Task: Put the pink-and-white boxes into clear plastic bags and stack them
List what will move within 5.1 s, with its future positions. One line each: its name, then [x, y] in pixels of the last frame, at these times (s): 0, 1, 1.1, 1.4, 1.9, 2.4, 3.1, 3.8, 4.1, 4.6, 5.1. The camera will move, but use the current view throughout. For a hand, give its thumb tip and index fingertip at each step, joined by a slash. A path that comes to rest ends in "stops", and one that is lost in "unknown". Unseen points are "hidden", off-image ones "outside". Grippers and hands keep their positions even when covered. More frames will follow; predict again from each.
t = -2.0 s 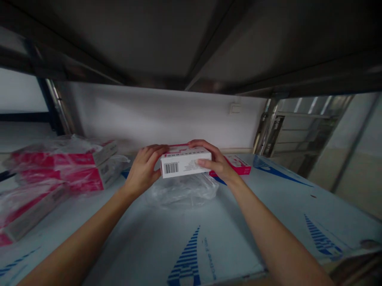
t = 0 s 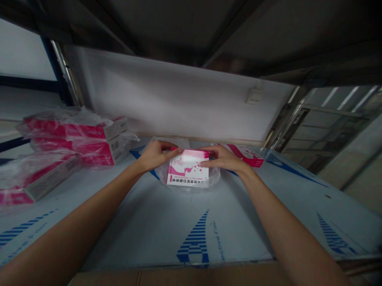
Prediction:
clear plastic bag: [189, 175] [188, 164] [189, 164] [188, 170] [188, 167] [188, 168] [188, 168] [185, 171] [184, 171] [187, 171] [191, 171]
left hand: [181, 151]/[181, 151] [171, 130]/[173, 119] [175, 134]/[175, 123] [198, 161]/[197, 154] [190, 144]/[189, 153] [190, 144]/[190, 150] [192, 146]/[190, 153] [186, 144]/[186, 151] [186, 144]/[184, 151] [190, 161]/[189, 145] [194, 181]/[200, 151]
right hand: [201, 167]/[194, 153] [218, 134]/[221, 126] [215, 134]/[218, 125] [192, 150]/[189, 144] [193, 152]/[195, 147] [196, 143]/[200, 142] [195, 150]/[198, 141] [187, 159]/[187, 159] [187, 159]/[182, 158] [189, 147]/[189, 145] [190, 154]/[190, 153]

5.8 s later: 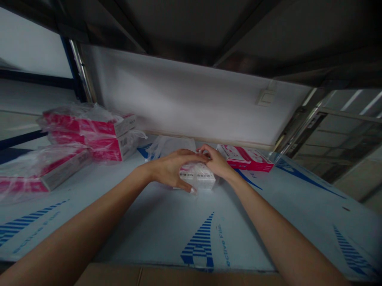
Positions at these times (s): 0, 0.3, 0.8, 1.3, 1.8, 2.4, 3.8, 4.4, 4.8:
pink-and-white box: [197, 174] [196, 174] [151, 186] [87, 176] [96, 166] [89, 175] stops
clear plastic bag: [197, 172] [196, 172] [157, 180] [99, 171] [101, 164] [85, 174] stops
clear plastic bag: [170, 148] [170, 148] [170, 148] [170, 148] [170, 148] [180, 149] [186, 151] stops
left hand: [193, 195]/[211, 161] [187, 189]/[203, 155] [139, 211]/[151, 167] [82, 188]/[65, 163] [96, 177]/[95, 156] [177, 153]/[178, 151] [174, 152]/[180, 153] [177, 149]/[180, 148] [172, 152]/[184, 147]
right hand: [200, 158]/[198, 156] [201, 151]/[203, 153] [165, 169]/[161, 161] [99, 182]/[89, 166] [122, 177]/[110, 166] [192, 160]/[193, 154] [201, 156]/[195, 158] [200, 153]/[196, 147] [210, 151]/[201, 145]

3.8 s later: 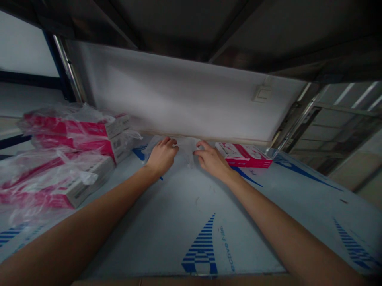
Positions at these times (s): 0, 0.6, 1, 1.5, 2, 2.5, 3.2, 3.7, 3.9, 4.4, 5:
left hand: [171, 152]/[178, 153] [174, 149]/[177, 147] [169, 152]/[182, 146] [173, 153]/[183, 152] [180, 152]/[173, 157] [167, 151]/[180, 142] [166, 147]/[180, 139] [169, 150]/[168, 153] [165, 150]/[171, 150] [162, 146]/[170, 139] [162, 149]/[171, 140]
right hand: [200, 155]/[193, 158] [198, 152]/[194, 146] [208, 150]/[199, 143] [212, 150]/[202, 150] [206, 151]/[204, 148] [208, 155]/[198, 152] [207, 154]/[205, 155] [208, 153]/[204, 152] [213, 156]/[202, 143] [202, 153]/[201, 149] [207, 158]/[198, 144]

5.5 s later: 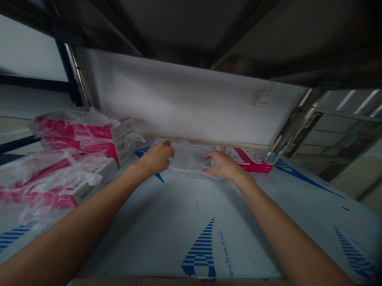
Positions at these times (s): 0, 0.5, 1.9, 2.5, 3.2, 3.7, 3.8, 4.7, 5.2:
pink-and-white box: [258, 161] [258, 161] [258, 159] [254, 146] [216, 129] [225, 133] [225, 128] [208, 170] [199, 175]
clear plastic bag: [189, 161] [192, 183] [195, 180] stops
left hand: [165, 159]/[172, 157] [166, 198]/[172, 183] unknown
right hand: [206, 171]/[204, 160] [227, 207]/[207, 178] [248, 155]/[263, 158] [250, 145]/[259, 137] [214, 150]/[221, 129] [224, 141]/[232, 123] [219, 144]/[226, 128] [217, 167]/[207, 158] [210, 170]/[207, 165]

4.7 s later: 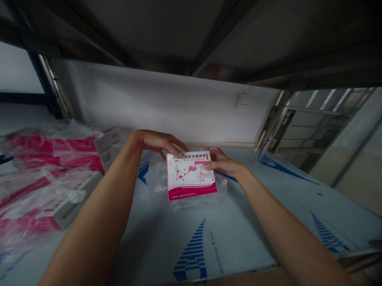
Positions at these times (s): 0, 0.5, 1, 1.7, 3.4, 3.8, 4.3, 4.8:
pink-and-white box: [191, 175] [185, 180] [182, 185] stops
clear plastic bag: [185, 184] [185, 184] [185, 177] stops
left hand: [182, 160]/[191, 157] [179, 166]/[183, 165] [161, 157]/[172, 150] [191, 149]/[198, 139] [195, 143]/[195, 147] [198, 144]/[193, 147] [192, 152]/[188, 147] [188, 154]/[187, 148]
right hand: [203, 169]/[194, 161] [199, 173]/[195, 168] [207, 169]/[200, 153] [205, 143]/[210, 133] [197, 144]/[199, 146] [198, 142]/[200, 145] [187, 157]/[187, 156] [197, 145]/[193, 139]

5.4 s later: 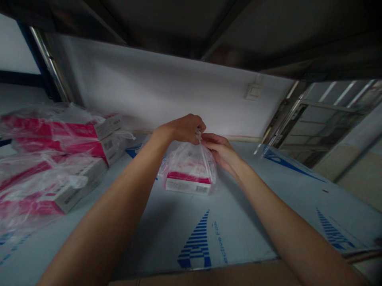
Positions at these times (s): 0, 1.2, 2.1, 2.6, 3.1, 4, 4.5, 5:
pink-and-white box: [189, 176] [191, 177] [196, 176] [83, 152] [47, 161] [13, 173] stops
clear plastic bag: [189, 164] [190, 172] [193, 174] [92, 154] [56, 161] [10, 169] stops
clear plastic bag: hidden [153, 145] [153, 145] [153, 145] [153, 145] [153, 145] [167, 145] [167, 145]
left hand: [197, 143]/[198, 138] [211, 195]/[207, 185] [128, 180]/[121, 195] outside outside [17, 168]/[25, 150] [167, 153]/[168, 153] [168, 156]/[168, 152]
right hand: [201, 144]/[200, 136] [200, 153]/[201, 156] [192, 197]/[175, 158] [62, 180]/outside [22, 167]/outside [161, 148]/[150, 143] [183, 159]/[180, 153] [190, 153]/[185, 148]

